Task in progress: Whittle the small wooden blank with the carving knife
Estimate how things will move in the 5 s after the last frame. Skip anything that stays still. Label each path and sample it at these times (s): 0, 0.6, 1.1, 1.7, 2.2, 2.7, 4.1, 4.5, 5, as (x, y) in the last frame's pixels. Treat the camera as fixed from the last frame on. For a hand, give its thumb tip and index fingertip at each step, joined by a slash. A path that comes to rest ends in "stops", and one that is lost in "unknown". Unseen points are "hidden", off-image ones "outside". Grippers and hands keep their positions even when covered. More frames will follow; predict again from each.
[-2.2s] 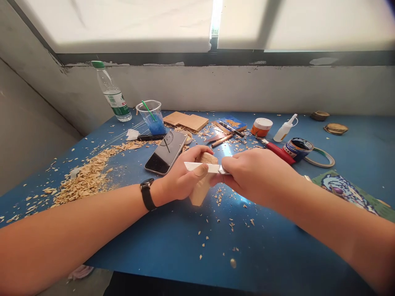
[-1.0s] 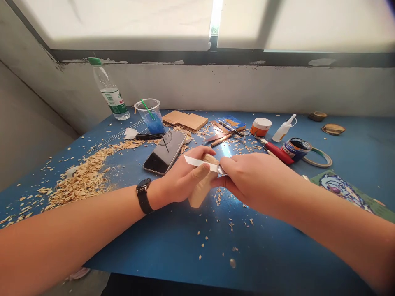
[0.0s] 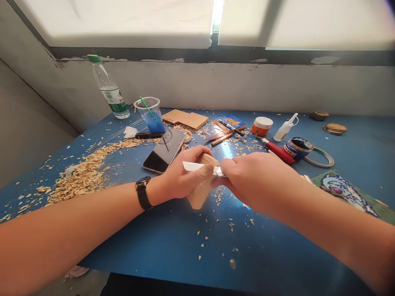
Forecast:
small wooden blank: (201, 187) (201, 185) (199, 188) (201, 188) (201, 190) (202, 183) (200, 182) (197, 186) (195, 196)
red-handled carving knife: (220, 172) (221, 173) (221, 172) (222, 172) (223, 177) (224, 167) (224, 164) (221, 172) (223, 170)
left hand: (218, 164)/(215, 164) (212, 161)/(213, 161) (214, 160)/(212, 165) (217, 170)/(216, 164) (218, 170)/(216, 163) (217, 162)/(210, 160) (213, 153)/(204, 160) (211, 163)/(209, 161) (210, 162)/(209, 169)

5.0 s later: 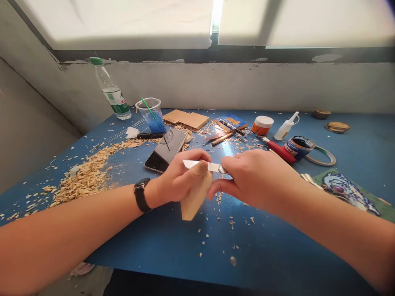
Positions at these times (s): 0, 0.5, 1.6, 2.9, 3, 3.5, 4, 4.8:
small wooden blank: (196, 194) (195, 190) (195, 186) (196, 189) (196, 189) (196, 184) stops
red-handled carving knife: (223, 169) (217, 177) (218, 169) (213, 177) (212, 177) (214, 172) (212, 177) (217, 167)
left hand: (210, 161)/(209, 168) (205, 171)/(211, 166) (200, 159)/(211, 159) (200, 176)/(211, 166) (200, 177)/(211, 166) (206, 168)/(213, 164) (201, 162)/(208, 164) (197, 147)/(206, 162)
right hand: (209, 183)/(231, 177) (218, 182)/(226, 185) (210, 176)/(225, 178) (225, 187)/(224, 186) (226, 186)/(225, 187) (222, 178)/(223, 176) (223, 182)/(226, 185) (213, 175)/(229, 177)

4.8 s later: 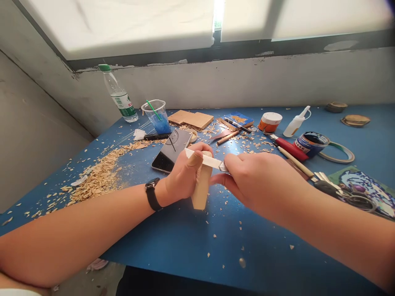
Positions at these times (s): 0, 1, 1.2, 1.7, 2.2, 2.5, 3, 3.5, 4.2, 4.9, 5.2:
small wooden blank: (202, 183) (201, 175) (201, 177) (202, 181) (203, 182) (201, 178) (199, 170) (206, 173) (207, 174) (209, 182) (211, 172)
red-handled carving knife: (223, 166) (223, 163) (218, 167) (218, 171) (224, 161) (224, 163) (228, 151) (220, 165) (221, 171) (221, 176) (223, 177)
left hand: (202, 146)/(212, 162) (213, 150)/(221, 155) (211, 153)/(223, 154) (213, 165)/(222, 159) (205, 146)/(217, 158) (210, 159)/(221, 157) (200, 180)/(222, 160) (214, 172)/(229, 146) (214, 160)/(227, 149) (233, 215)/(213, 186) (230, 201)/(225, 168)
right hand: (219, 175)/(235, 176) (212, 169)/(224, 165) (213, 172)/(222, 171) (220, 178)/(227, 178) (212, 173)/(231, 167) (206, 177)/(220, 162) (219, 160)/(236, 165) (215, 171)/(223, 169) (214, 179)/(225, 178) (216, 190)/(227, 182) (219, 188)/(226, 181)

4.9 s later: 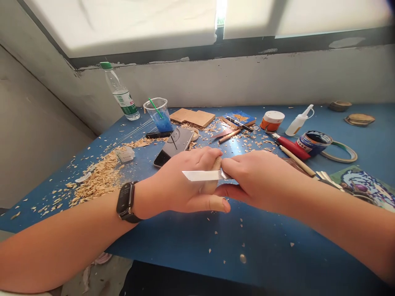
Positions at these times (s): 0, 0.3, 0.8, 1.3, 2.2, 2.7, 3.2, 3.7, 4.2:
small wooden blank: (211, 179) (213, 170) (216, 177) (220, 177) (218, 174) (215, 173) (211, 177) (216, 178) (216, 176)
red-handled carving knife: (222, 174) (224, 175) (232, 154) (237, 159) (231, 168) (223, 147) (223, 155) (231, 165) (234, 168)
left hand: (234, 212)/(214, 184) (232, 198)/(226, 166) (225, 196)/(219, 179) (220, 185)/(223, 170) (225, 194)/(221, 155) (222, 191)/(218, 147) (211, 183)/(217, 172) (226, 172)/(231, 146) (234, 179)/(235, 149)
right hand: (217, 188)/(229, 180) (221, 185)/(227, 179) (224, 175)/(237, 163) (229, 175)/(239, 166) (221, 187)/(228, 189) (216, 167)/(221, 165) (222, 168)/(226, 162) (227, 175)/(238, 175) (231, 174)/(239, 174)

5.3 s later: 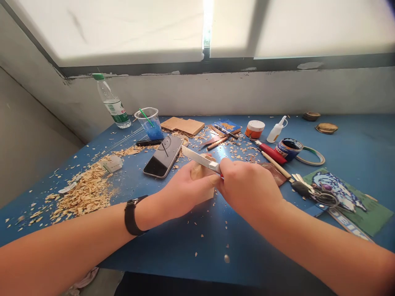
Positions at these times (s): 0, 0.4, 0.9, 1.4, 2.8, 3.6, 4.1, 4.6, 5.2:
small wooden blank: (203, 179) (200, 180) (201, 182) (202, 181) (201, 185) (208, 192) (206, 190) (203, 190) (206, 187)
red-handled carving knife: (218, 168) (209, 171) (212, 170) (212, 167) (218, 177) (228, 171) (225, 181) (231, 170) (228, 178)
left hand: (229, 177)/(224, 175) (223, 180)/(217, 156) (218, 175)/(221, 169) (222, 172)/(221, 171) (204, 162)/(215, 159) (213, 163)/(217, 170) (217, 177)/(219, 169) (210, 162)/(214, 168) (216, 172)/(216, 167)
right hand: (225, 176)/(227, 178) (220, 180)/(215, 181) (212, 178)/(220, 169) (221, 178)/(222, 173) (216, 180)/(226, 186) (220, 178)/(240, 179) (226, 185)/(239, 189) (216, 182)/(242, 180) (224, 182)/(243, 187)

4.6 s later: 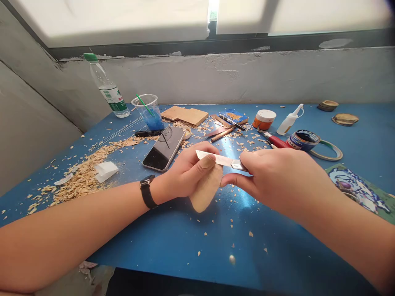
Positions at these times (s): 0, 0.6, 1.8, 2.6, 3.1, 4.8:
small wooden blank: (207, 186) (211, 182) (207, 185) (209, 186) (212, 193) (207, 185)
red-handled carving knife: (238, 164) (234, 173) (237, 165) (236, 171) (238, 183) (233, 174)
left hand: (216, 154)/(220, 161) (223, 166)/(222, 160) (220, 160)/(219, 164) (222, 165)/(220, 165) (228, 192)/(227, 164) (219, 170)/(217, 161)
right hand: (221, 177)/(249, 175) (230, 177)/(251, 183) (224, 180)/(250, 177) (225, 182)/(251, 180) (231, 190)/(251, 191) (231, 177)/(246, 183)

